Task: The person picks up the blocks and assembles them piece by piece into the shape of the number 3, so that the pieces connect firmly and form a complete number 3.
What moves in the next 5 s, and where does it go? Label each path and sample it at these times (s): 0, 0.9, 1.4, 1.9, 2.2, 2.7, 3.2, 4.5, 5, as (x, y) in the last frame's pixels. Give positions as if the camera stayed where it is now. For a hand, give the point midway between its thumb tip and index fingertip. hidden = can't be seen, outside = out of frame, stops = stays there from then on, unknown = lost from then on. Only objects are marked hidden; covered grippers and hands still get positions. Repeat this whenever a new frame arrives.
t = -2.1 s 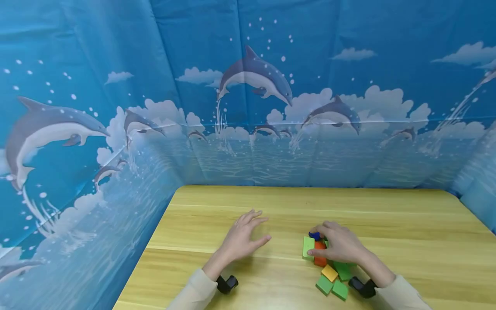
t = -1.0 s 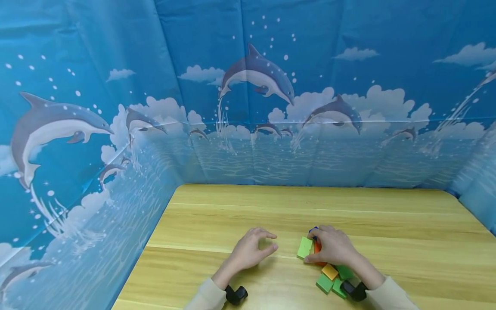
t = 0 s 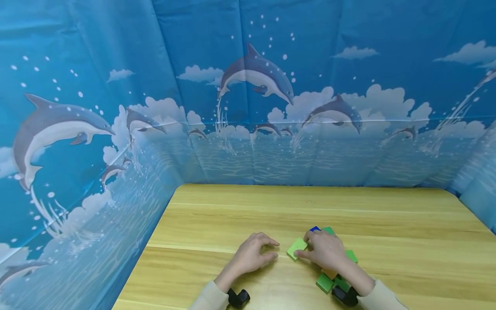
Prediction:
lime green rectangular block: (297, 249) (288, 254) (282, 254) (277, 252) stops
blue square block: (315, 230) (315, 230) (315, 230) (315, 230) (315, 230) (315, 230) (313, 231) (298, 245) (295, 248)
right hand: (307, 249) (303, 259) (298, 260) (302, 255) (313, 243) (322, 232) (321, 233) (304, 248) (302, 249)

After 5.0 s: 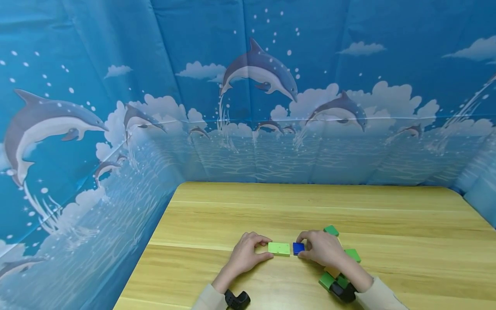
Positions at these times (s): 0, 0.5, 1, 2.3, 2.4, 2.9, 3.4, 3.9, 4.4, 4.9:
dark green square block: (331, 231) (331, 231) (331, 231) (331, 231) (331, 231) (331, 231) (329, 230) (315, 231) (306, 236) (306, 235)
right hand: (305, 250) (303, 251) (302, 251) (301, 251) (301, 250) (332, 230) (338, 232) (323, 232) (314, 236) (315, 239)

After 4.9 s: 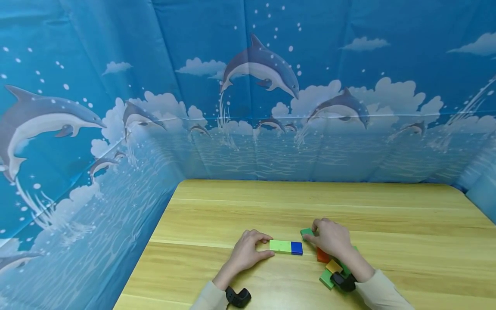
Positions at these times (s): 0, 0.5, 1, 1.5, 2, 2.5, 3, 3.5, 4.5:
green square block: (328, 279) (328, 279) (328, 279) (328, 279) (328, 279) (328, 279) (328, 279) (327, 277) (311, 267)
right hand: (316, 237) (312, 237) (311, 237) (310, 237) (310, 238) (310, 234) (332, 252) (334, 284) (323, 275)

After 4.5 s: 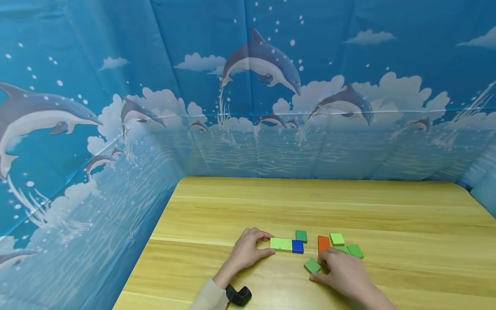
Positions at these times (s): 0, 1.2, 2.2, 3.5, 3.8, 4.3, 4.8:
green square block: (312, 266) (308, 263) (304, 258) stops
right hand: (324, 275) (316, 262) (313, 260) (320, 256) (337, 256) (352, 274) (354, 286)

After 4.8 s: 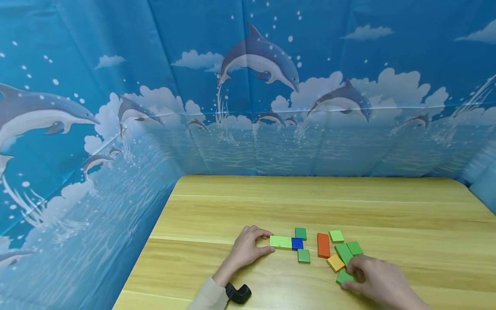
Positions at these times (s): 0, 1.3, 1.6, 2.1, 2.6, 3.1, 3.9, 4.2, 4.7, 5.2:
green square block: (345, 279) (312, 273) (310, 273) stops
right hand: (353, 282) (319, 277) (318, 276) (317, 276) (316, 276) (315, 275) (328, 253) stops

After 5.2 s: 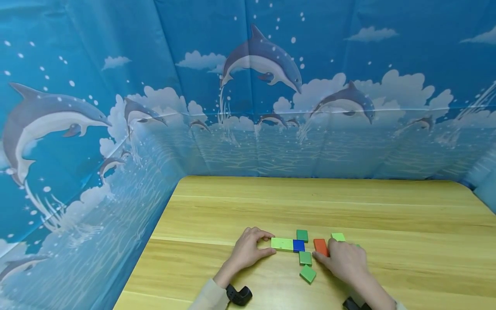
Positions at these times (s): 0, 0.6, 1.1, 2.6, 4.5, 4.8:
red-orange rectangular block: (321, 248) (328, 264) (336, 282) (291, 290) (287, 276) (287, 277)
right hand: (331, 256) (340, 272) (347, 290) (303, 295) (300, 280) (301, 281)

